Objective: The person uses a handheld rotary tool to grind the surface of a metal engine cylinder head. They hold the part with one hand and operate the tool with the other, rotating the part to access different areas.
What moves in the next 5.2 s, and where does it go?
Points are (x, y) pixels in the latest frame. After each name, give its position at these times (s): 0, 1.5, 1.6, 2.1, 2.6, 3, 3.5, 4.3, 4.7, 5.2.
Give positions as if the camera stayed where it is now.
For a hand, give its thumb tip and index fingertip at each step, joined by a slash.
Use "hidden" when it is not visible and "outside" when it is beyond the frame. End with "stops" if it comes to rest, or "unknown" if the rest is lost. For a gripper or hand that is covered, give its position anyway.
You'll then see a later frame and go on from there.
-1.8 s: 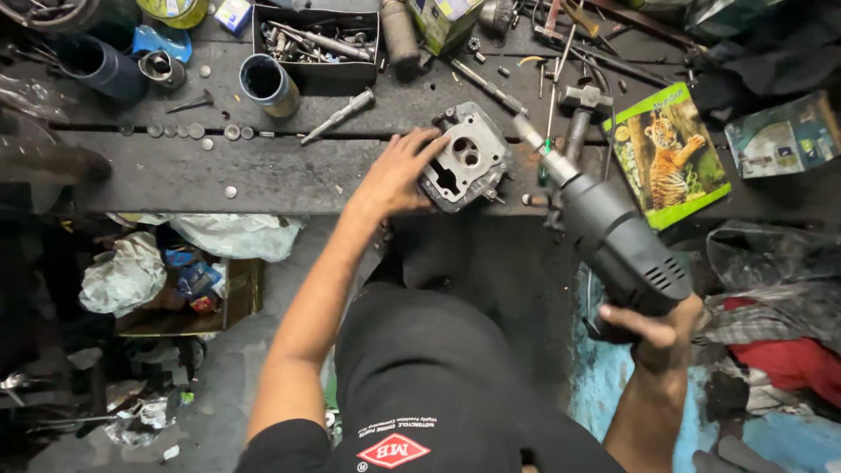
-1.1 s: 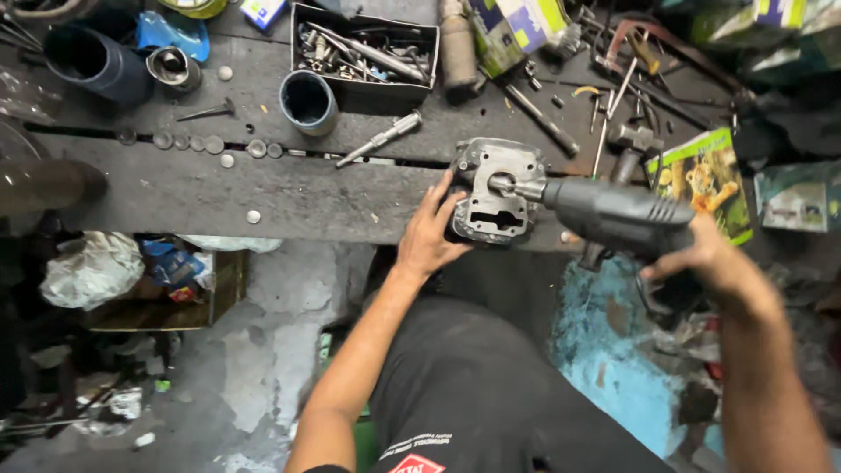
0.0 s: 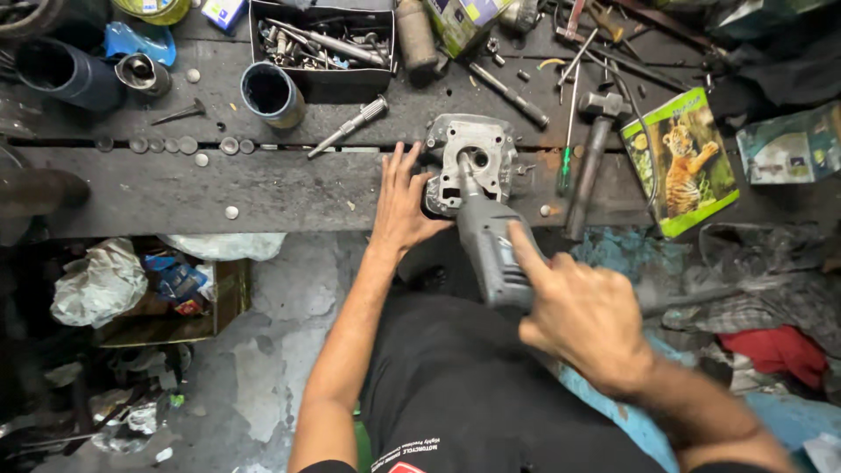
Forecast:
grey electric drill with grinding bit: (493, 243) (491, 250) (485, 246) (494, 118) (585, 88) (539, 217) (523, 231) (453, 70) (466, 229) (527, 199)
metal engine cylinder head: (469, 166) (467, 158) (468, 155) (471, 163) (471, 154) (470, 155) (470, 152) stops
left hand: (452, 219)/(432, 172) (458, 214)/(430, 168) (460, 209)/(432, 166) (463, 206)/(434, 163) (466, 209)/(436, 166) (461, 209)/(430, 166) (458, 210)/(433, 166) (461, 200)/(427, 156) (448, 200)/(428, 161) (455, 203)/(428, 162)
right hand: (543, 312)/(515, 214) (517, 327)/(531, 236) (516, 323)/(520, 228) (553, 129)/(527, 98) (663, 115)/(622, 74) (560, 284)/(569, 227) (539, 297)/(559, 222) (509, 74)/(508, 46) (502, 297)/(487, 192) (548, 268)/(559, 180)

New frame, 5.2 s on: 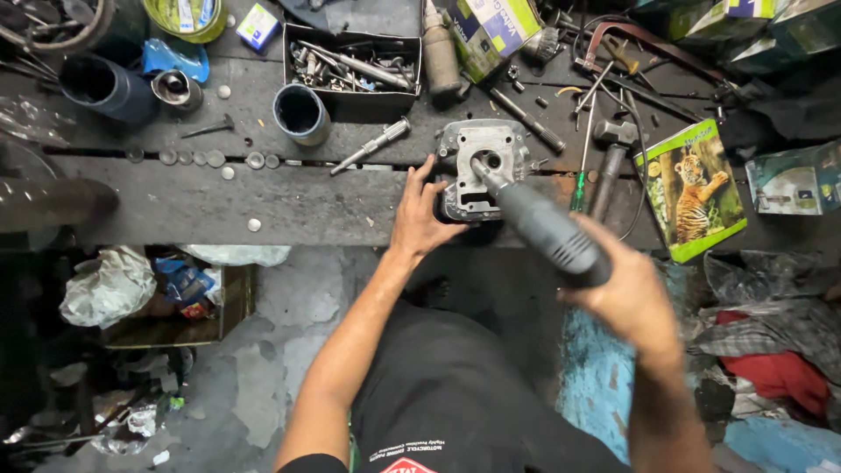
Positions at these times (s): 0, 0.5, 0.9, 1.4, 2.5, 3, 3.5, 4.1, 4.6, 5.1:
grey electric drill with grinding bit: (543, 226) (508, 239) (570, 270) (579, 187) (616, 277) (544, 273) (571, 289) (534, 288) (549, 275) (541, 282)
metal engine cylinder head: (482, 169) (474, 159) (479, 196) (478, 196) (472, 176) (479, 168) (476, 163) (482, 172) stops
left hand: (468, 223)/(444, 183) (466, 217)/(440, 175) (455, 275)/(445, 247) (444, 237)/(440, 184) (467, 207)/(435, 162) (464, 132)/(456, 138) (455, 128)/(448, 134) (476, 145)/(461, 150) (482, 147)/(467, 150) (475, 142)/(459, 147)
right hand: (561, 295)/(575, 211) (543, 311)/(541, 221) (585, 340)/(602, 268) (636, 232)/(628, 198) (611, 351)/(617, 327) (551, 341)/(550, 318) (565, 357)/(571, 326) (544, 363)/(557, 298) (555, 348)/(552, 322) (548, 355)/(543, 321)

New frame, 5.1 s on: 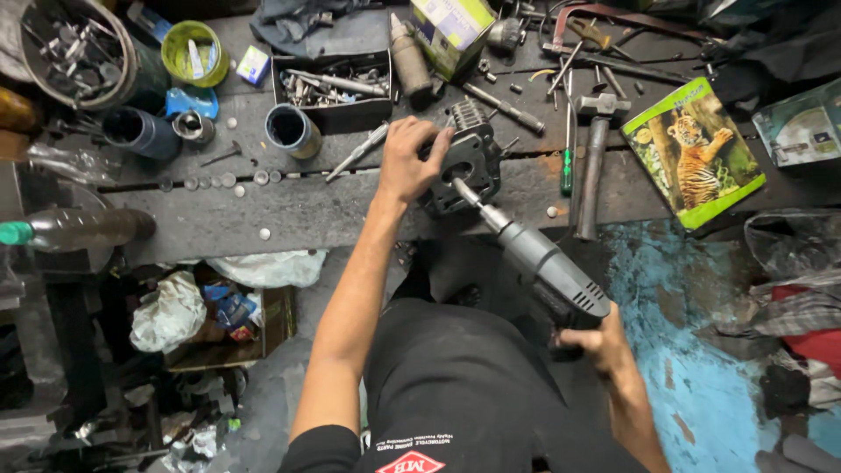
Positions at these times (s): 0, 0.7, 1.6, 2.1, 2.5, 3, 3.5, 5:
grey electric drill with grinding bit: (544, 265) (534, 260) (521, 267) (520, 285) (575, 291) (530, 299) (536, 320) (526, 309)
metal engine cylinder head: (461, 160) (461, 158) (467, 164) (452, 168) (466, 173) (473, 176) stops
left hand: (451, 135)/(438, 142) (443, 134)/(430, 144) (451, 148)/(438, 158) (430, 147)/(420, 162) (455, 158)/(440, 165) (466, 158)/(446, 164) (466, 158)/(446, 167) (470, 161)/(449, 172)
right hand: (558, 338)/(552, 305) (553, 332)/(555, 292) (542, 338)/(559, 269) (540, 352)/(560, 283) (571, 359)/(573, 325) (538, 368)/(557, 301) (541, 375)/(563, 319) (540, 372)/(559, 311)

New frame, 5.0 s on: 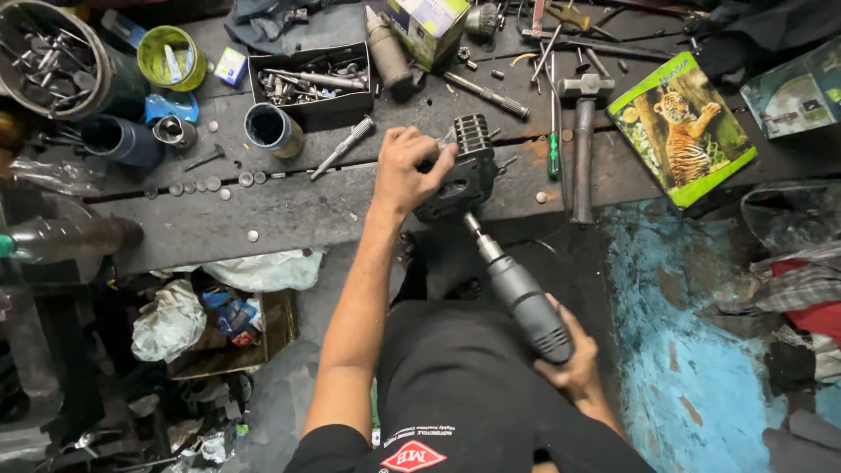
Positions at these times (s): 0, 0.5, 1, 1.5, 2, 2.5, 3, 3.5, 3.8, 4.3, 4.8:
grey electric drill with grinding bit: (522, 297) (522, 289) (528, 285) (528, 290) (518, 289) (523, 276) (525, 265) (572, 270) (514, 275) (539, 268) (540, 255)
metal engine cylinder head: (461, 169) (457, 173) (469, 180) (467, 181) (462, 170) (460, 166) (456, 164) (443, 161) (442, 158) (444, 176) (455, 167)
left hand: (455, 149)/(434, 162) (448, 152)/(430, 165) (457, 166)/(434, 177) (456, 175)/(435, 185) (457, 162)/(438, 175) (451, 141)/(436, 154) (444, 134)/(427, 151) (414, 131)/(402, 155) (418, 138)/(408, 161) (422, 209)/(419, 208) (437, 207)/(419, 209)
right hand: (539, 359)/(554, 297) (537, 353)/(545, 287) (552, 354)/(550, 295) (552, 362)/(557, 298) (539, 329)/(541, 284) (539, 339)/(545, 283) (540, 332)/(554, 273) (573, 329)/(571, 313) (533, 337)/(546, 274) (557, 332)/(562, 275) (557, 323)/(570, 255)

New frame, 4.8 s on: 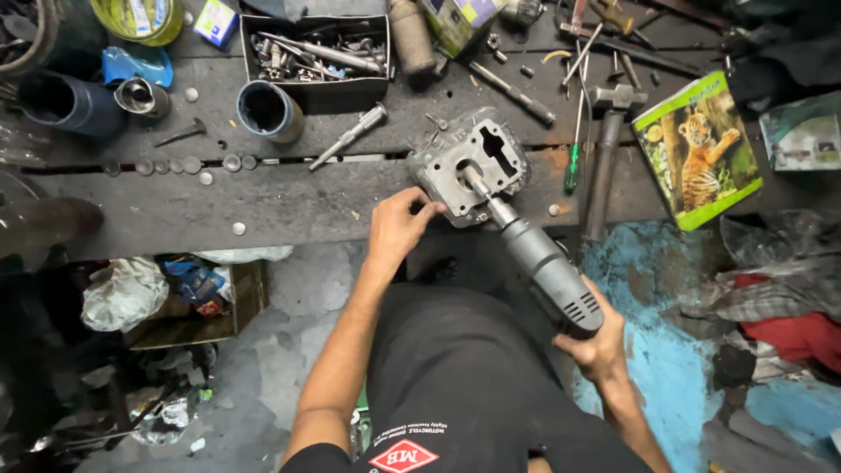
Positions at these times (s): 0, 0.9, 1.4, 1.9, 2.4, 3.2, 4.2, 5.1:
grey electric drill with grinding bit: (545, 267) (554, 311) (634, 297) (620, 253) (619, 226) (532, 254) (561, 250) (524, 246)
metal engine cylinder head: (470, 168) (477, 170) (471, 167) (452, 178) (377, 194) (415, 158) (425, 171) (415, 175)
left hand: (442, 205)/(423, 204) (445, 225)/(429, 158) (350, 200)/(365, 175) (463, 145)/(462, 117) (346, 179)/(314, 178) (435, 160)/(379, 110) (450, 161)/(409, 164) (433, 149)/(403, 154)
right hand: (555, 338)/(576, 270) (568, 379)/(566, 316) (643, 374)/(642, 322) (626, 321)/(634, 276) (630, 297)/(624, 271) (573, 306)/(561, 238) (610, 306)/(595, 241) (562, 301)/(550, 232)

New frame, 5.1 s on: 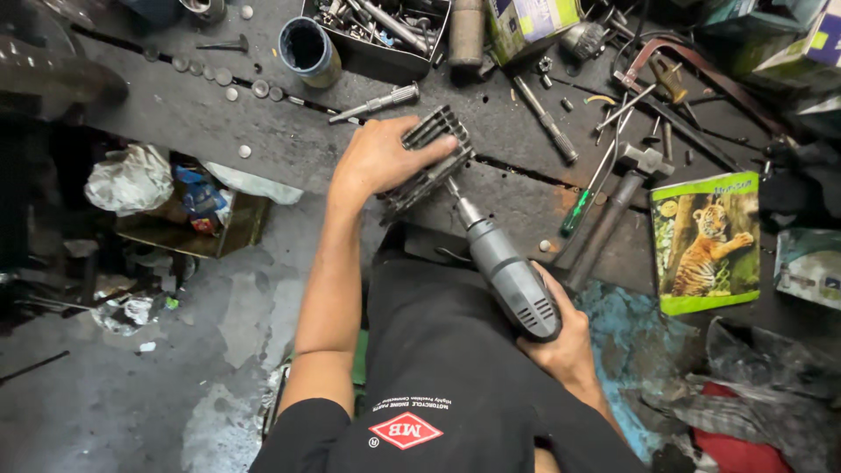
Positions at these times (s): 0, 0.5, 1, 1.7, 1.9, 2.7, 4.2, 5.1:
grey electric drill with grinding bit: (507, 271) (491, 276) (487, 276) (490, 278) (499, 278) (522, 281) (495, 284) (515, 273)
metal engine cylinder head: (427, 163) (414, 147) (411, 146) (410, 145) (409, 144) (408, 145) (417, 149) (420, 151)
left hand: (451, 144)/(424, 140) (424, 105)/(405, 115) (419, 101)/(400, 115) (418, 102)/(399, 121) (422, 100)/(405, 112) (427, 98)/(409, 107) (444, 109)/(417, 106) (451, 119)/(415, 116)
right hand: (523, 336)/(537, 266) (507, 336)/(522, 267) (499, 339)/(518, 268) (506, 335)/(523, 268) (515, 338)/(533, 276) (528, 338)/(547, 277) (517, 340)/(522, 280) (524, 330)/(538, 267)

